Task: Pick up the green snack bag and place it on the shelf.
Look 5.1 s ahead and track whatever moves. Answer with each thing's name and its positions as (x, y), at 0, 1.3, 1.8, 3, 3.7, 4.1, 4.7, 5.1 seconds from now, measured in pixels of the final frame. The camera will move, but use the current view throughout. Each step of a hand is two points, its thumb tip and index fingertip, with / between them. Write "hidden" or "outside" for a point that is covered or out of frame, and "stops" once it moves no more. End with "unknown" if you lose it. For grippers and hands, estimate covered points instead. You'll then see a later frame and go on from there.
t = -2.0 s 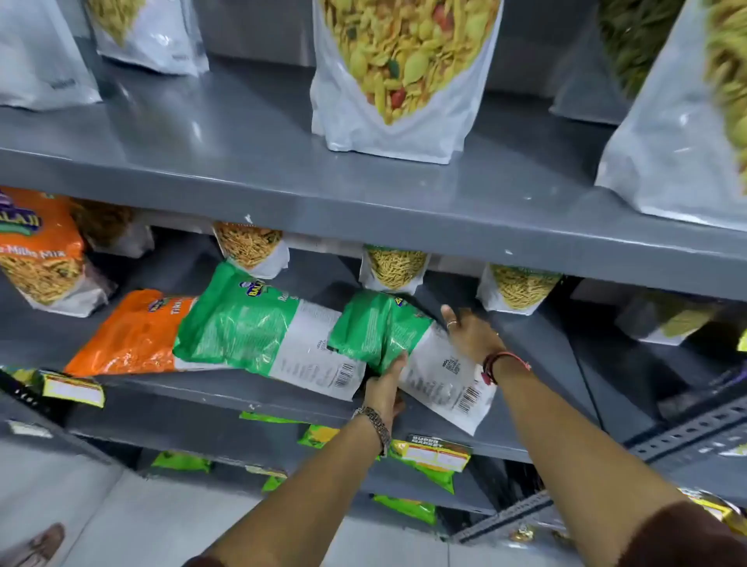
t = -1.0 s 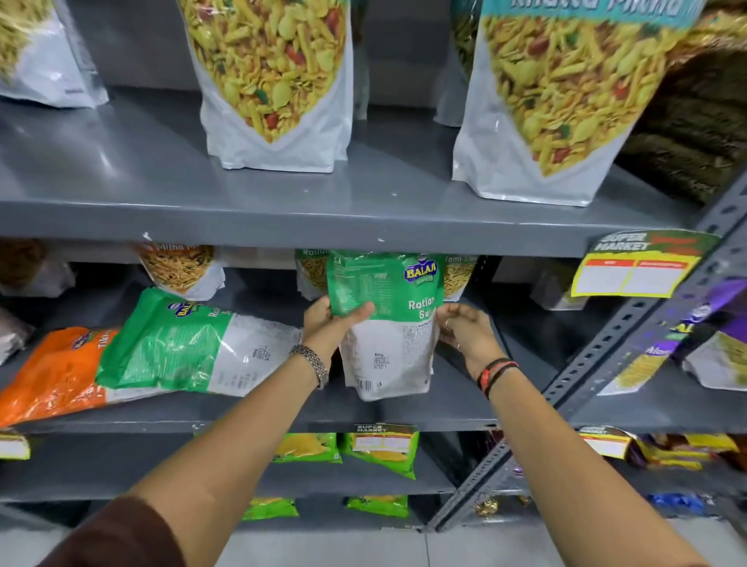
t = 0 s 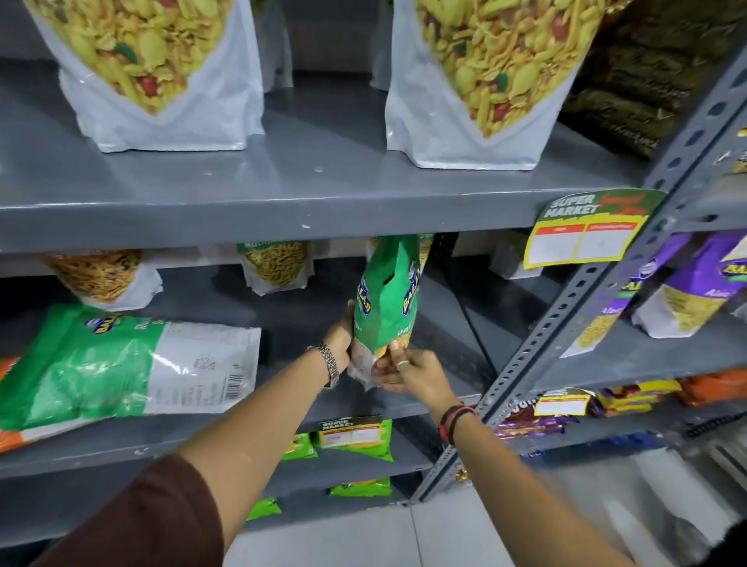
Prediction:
green Balaji snack bag: (385, 306) (415, 292) (425, 292) stops
green Balaji snack bag: (128, 368) (128, 368) (128, 368) (217, 322) (246, 313) (262, 317) (263, 317) (257, 310)
left hand: (357, 304)/(377, 319) (381, 354)/(384, 335) (271, 405)/(290, 405) (220, 330)/(213, 315) (245, 352)/(244, 361) (243, 321)/(256, 325) (255, 364)/(261, 370) (262, 341)/(257, 326)
right hand: (388, 342)/(378, 370) (468, 311)/(439, 315) (354, 353)/(338, 357) (306, 323)/(285, 316) (314, 293)/(299, 327) (284, 341)/(262, 380) (312, 266)/(297, 288) (331, 304)/(314, 314)

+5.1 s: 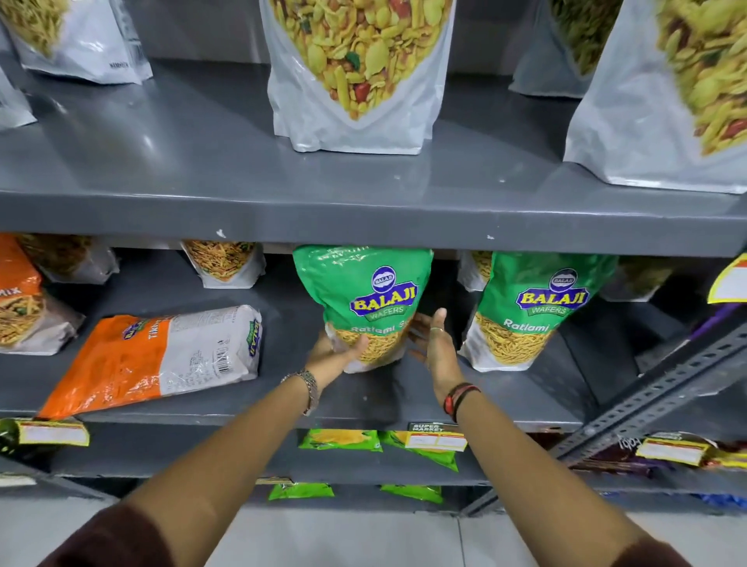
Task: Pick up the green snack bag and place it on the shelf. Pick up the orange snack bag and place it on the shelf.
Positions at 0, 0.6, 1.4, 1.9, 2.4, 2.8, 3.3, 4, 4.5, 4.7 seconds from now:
green Balaji snack bag: (368, 306) (393, 303) stops
orange Balaji snack bag: (158, 359) (158, 359) (149, 350) (118, 316) (152, 294) (165, 305) (156, 301) (162, 298) (202, 294) (201, 291)
left hand: (368, 337)/(359, 321) (293, 387)/(294, 380) (163, 383)/(169, 389) (85, 322)/(111, 323) (123, 317)/(140, 317) (154, 317)/(179, 331) (135, 321)/(156, 327) (159, 347)/(173, 311) (183, 352)/(175, 320) (118, 366)/(108, 342)
right hand: (438, 309)/(413, 316) (354, 370)/(335, 367) (199, 305)/(210, 306) (233, 323)/(203, 321) (230, 300)/(219, 310) (210, 328)/(192, 349) (188, 337)/(184, 360) (231, 268)/(238, 274) (250, 335)/(239, 342) (192, 355)/(186, 357)

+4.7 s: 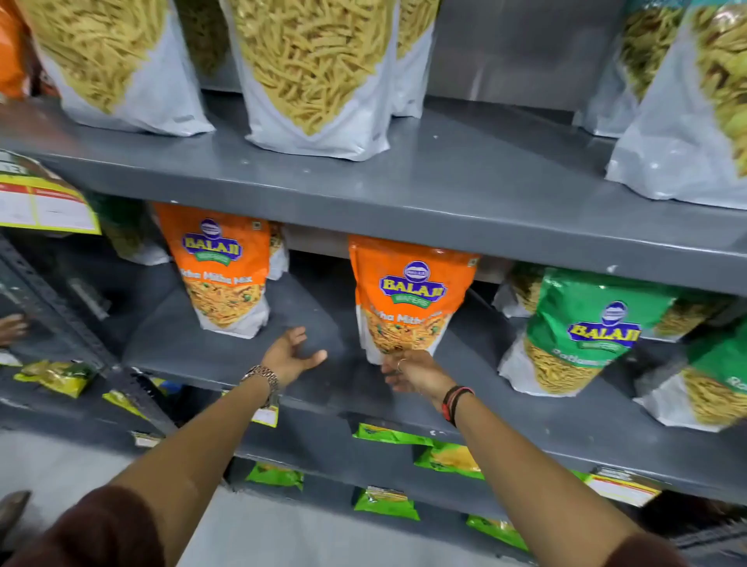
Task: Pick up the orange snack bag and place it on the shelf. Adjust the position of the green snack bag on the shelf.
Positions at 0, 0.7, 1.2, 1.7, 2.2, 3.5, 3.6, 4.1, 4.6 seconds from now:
orange Balaji snack bag: (409, 300) (409, 300) (409, 300) (409, 300) (405, 302) (371, 299) stops
left hand: (323, 360)/(304, 336) (204, 312)/(185, 279) (209, 320)/(208, 293) (207, 340)/(196, 337) (381, 357)/(350, 320) (338, 368)/(328, 360) (354, 383)/(348, 375) (523, 389)/(486, 344) (583, 367)/(541, 335)
right hand: (392, 361)/(382, 361) (225, 312)/(262, 287) (222, 312)/(252, 296) (319, 364)/(326, 353) (429, 355)/(458, 331) (423, 373)/(440, 354) (458, 388)/(469, 378) (596, 391)/(621, 365) (578, 378)/(587, 347)

